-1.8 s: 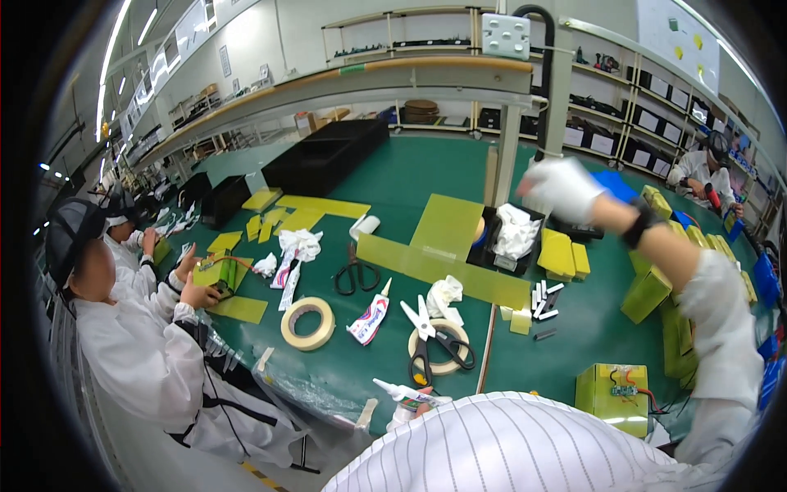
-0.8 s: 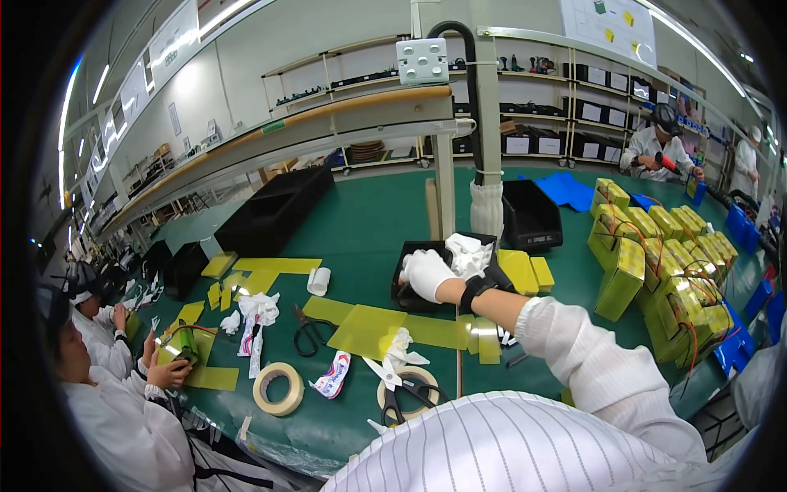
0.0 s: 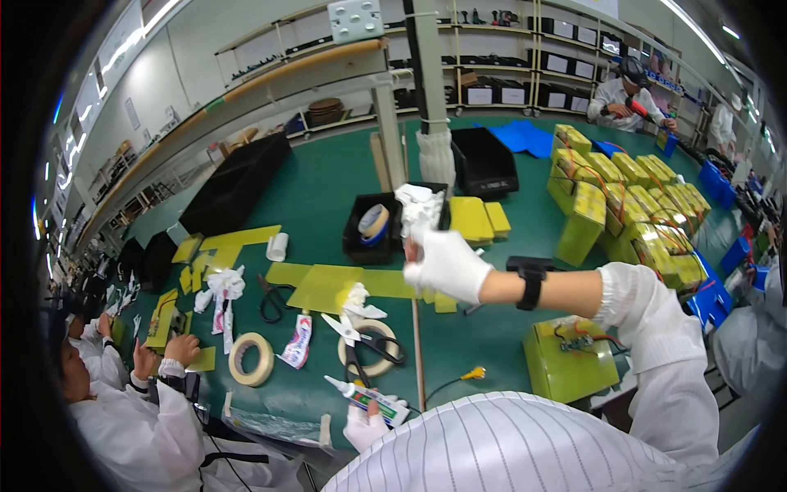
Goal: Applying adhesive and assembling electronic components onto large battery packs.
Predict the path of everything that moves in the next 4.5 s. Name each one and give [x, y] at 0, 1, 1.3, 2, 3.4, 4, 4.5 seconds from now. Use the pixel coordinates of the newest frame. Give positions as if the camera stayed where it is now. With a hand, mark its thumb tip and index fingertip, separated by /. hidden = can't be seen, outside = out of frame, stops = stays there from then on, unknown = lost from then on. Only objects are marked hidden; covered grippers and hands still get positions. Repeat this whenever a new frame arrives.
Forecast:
white sealant tube with green label: [371, 401] [517, 449] [515, 459] [511, 462] [505, 462] [495, 463] [452, 465]
metal tweezers: [409, 248] [612, 389] [605, 400] [604, 397] [601, 408] [599, 408] [572, 430]
left hand: [368, 387]/[369, 378] [518, 453]/[519, 441] [513, 459]/[522, 444] [508, 460]/[516, 447] [494, 465]/[509, 447] [488, 464]/[500, 448] [461, 463]/[457, 451]
right hand: [409, 270]/[417, 257] [607, 402]/[609, 381] [599, 416]/[599, 398] [602, 411]/[596, 399] [590, 431]/[592, 402] [607, 432]/[597, 418] [577, 451]/[577, 424]

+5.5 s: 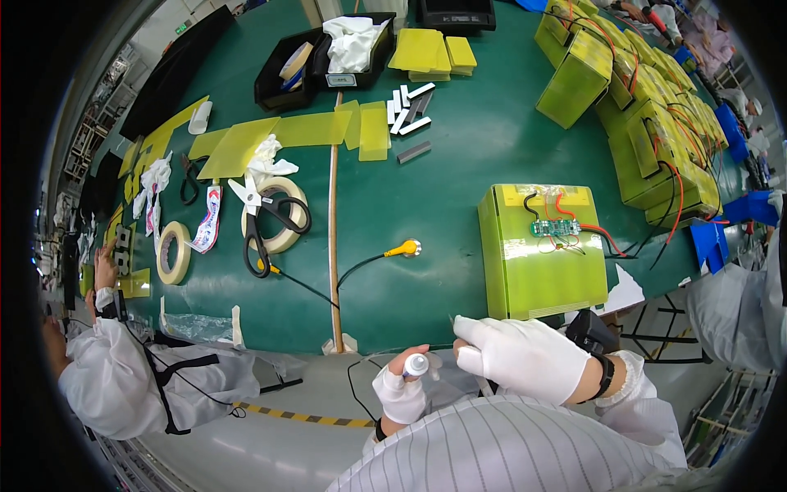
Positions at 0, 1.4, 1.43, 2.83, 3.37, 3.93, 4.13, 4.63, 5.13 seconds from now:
white sealant tube with green label: [416, 365] [435, 372] stops
metal tweezers: hidden [546, 378] [546, 378] [550, 352] [549, 352] [548, 366] [545, 369] stops
left hand: [418, 363]/[418, 350] [432, 365]/[437, 348] stops
right hand: [474, 362]/[478, 350] [498, 395]/[503, 369] [498, 395]/[503, 369] [504, 376]/[524, 360] [496, 375]/[516, 359] [498, 381]/[506, 358] [491, 390]/[496, 367] [491, 387]/[499, 368] [490, 395]/[498, 372]

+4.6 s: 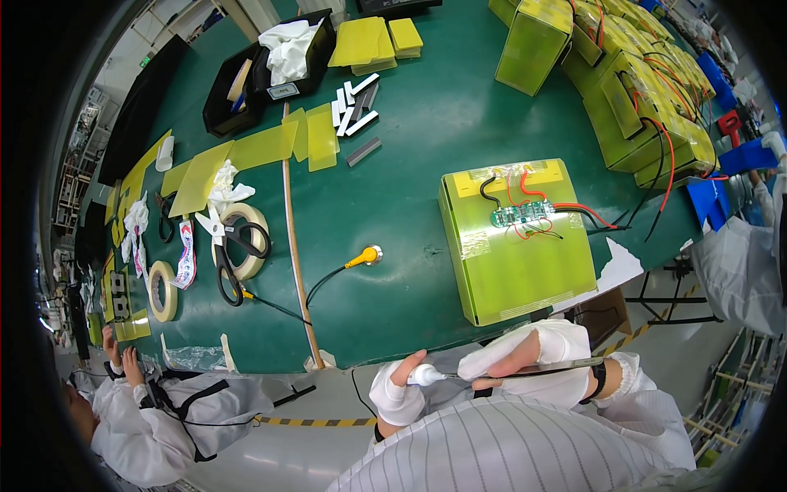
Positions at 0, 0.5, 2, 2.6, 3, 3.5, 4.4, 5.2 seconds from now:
white sealant tube with green label: [423, 375] [424, 374] [358, 373] [213, 323] [236, 307] [232, 308] [263, 274] [260, 333]
metal tweezers: [529, 371] [531, 372] [521, 339] [258, 174] [249, 153] [261, 165] [440, 291] hidden
crumpled white tissue: [228, 187] [228, 187] [228, 187] [228, 187] [234, 175] [224, 196] [291, 252] [295, 233]
left hand: [424, 367]/[423, 354] [421, 365]/[424, 354] [373, 385]/[366, 353] [204, 321]/[203, 295] [231, 306]/[233, 286] [247, 300]/[233, 289] [295, 271]/[275, 257] [253, 333]/[259, 311]
right hand: [474, 391]/[481, 371] [475, 399]/[481, 374] [476, 359]/[509, 325] [232, 202]/[247, 181] [238, 178]/[246, 158] [240, 186]/[256, 172] [393, 325]/[421, 282] unknown

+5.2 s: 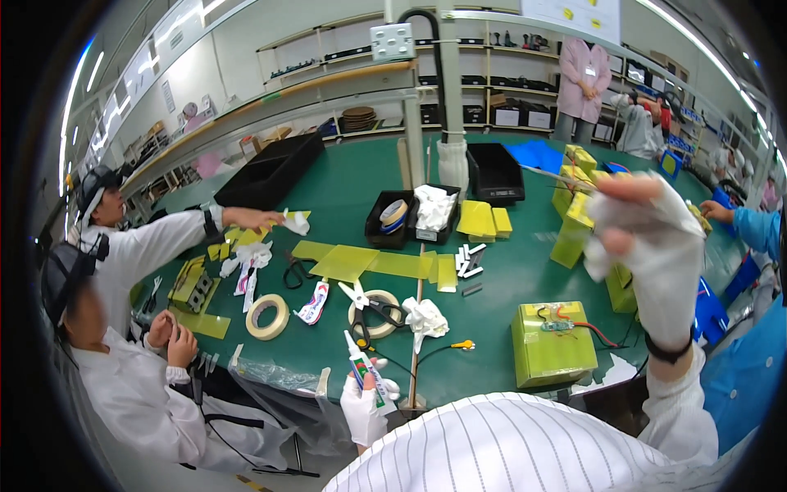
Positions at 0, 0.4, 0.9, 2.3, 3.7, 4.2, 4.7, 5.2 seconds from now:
white sealant tube with green label: [368, 375] [382, 374] [397, 377] [487, 372] [635, 319] [617, 317] [611, 319] [605, 325]
left hand: [366, 371]/[371, 362] [374, 351]/[380, 342] [401, 383]/[405, 370] [498, 379]/[492, 369] [553, 349]/[554, 340] [545, 346]/[546, 335] stops
right hand: [588, 244]/[580, 199] [399, 230]/[381, 223] [437, 290]/[430, 277] [569, 403]/[556, 368] [642, 314]/[630, 308] [598, 324]/[597, 315] [588, 327]/[587, 319] [581, 335]/[581, 319]

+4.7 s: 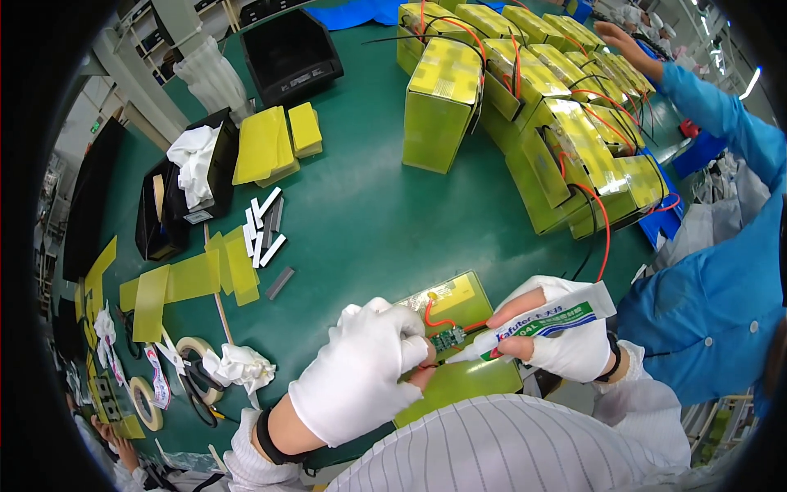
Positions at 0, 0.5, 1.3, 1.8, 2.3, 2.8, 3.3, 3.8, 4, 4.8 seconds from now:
white sealant tube with green label: [545, 322] [533, 346] [466, 381] [512, 397] [495, 390] [516, 391] [517, 385] [531, 389] stops
right hand: [498, 346]/[494, 322] [486, 362]/[480, 339] [469, 410]/[497, 383] [488, 386]/[466, 373] [491, 396]/[465, 375] [502, 390]/[461, 381] [500, 382]/[464, 368] [490, 380]/[469, 358] [491, 389]/[477, 371] [502, 375]/[500, 364]

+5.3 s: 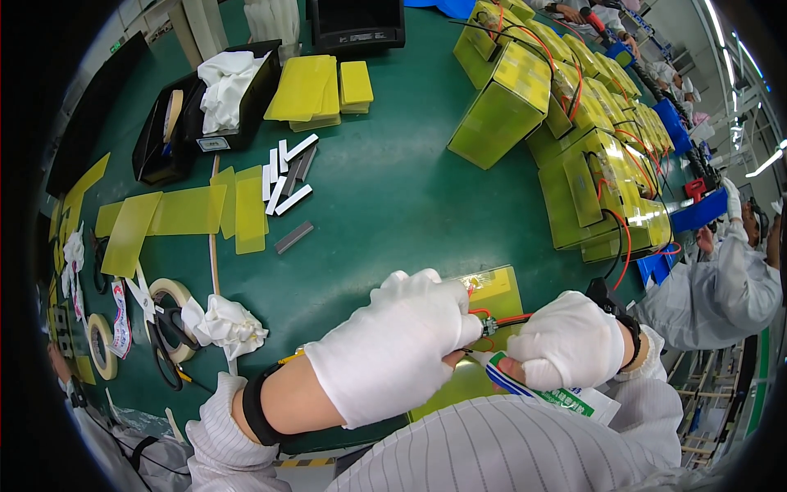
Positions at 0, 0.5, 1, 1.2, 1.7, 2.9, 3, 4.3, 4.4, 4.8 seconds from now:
white sealant tube with green label: [551, 394] [539, 387] [549, 376] [548, 381] [530, 385] [491, 364] [492, 364] [496, 372] stops
left hand: [443, 360]/[446, 350] [444, 355]/[439, 349] [529, 408]/[551, 389] [520, 397]/[537, 390] [526, 403]/[530, 357] [479, 340]/[471, 333] [476, 342]/[469, 331] [442, 367]/[451, 353] stops
right hand: [520, 374]/[527, 364] [525, 374]/[502, 354] [527, 392]/[521, 361] [516, 402]/[525, 365] [523, 372]/[539, 361] [495, 373]/[490, 337] [495, 374]/[490, 339] [505, 377]/[489, 351] stops

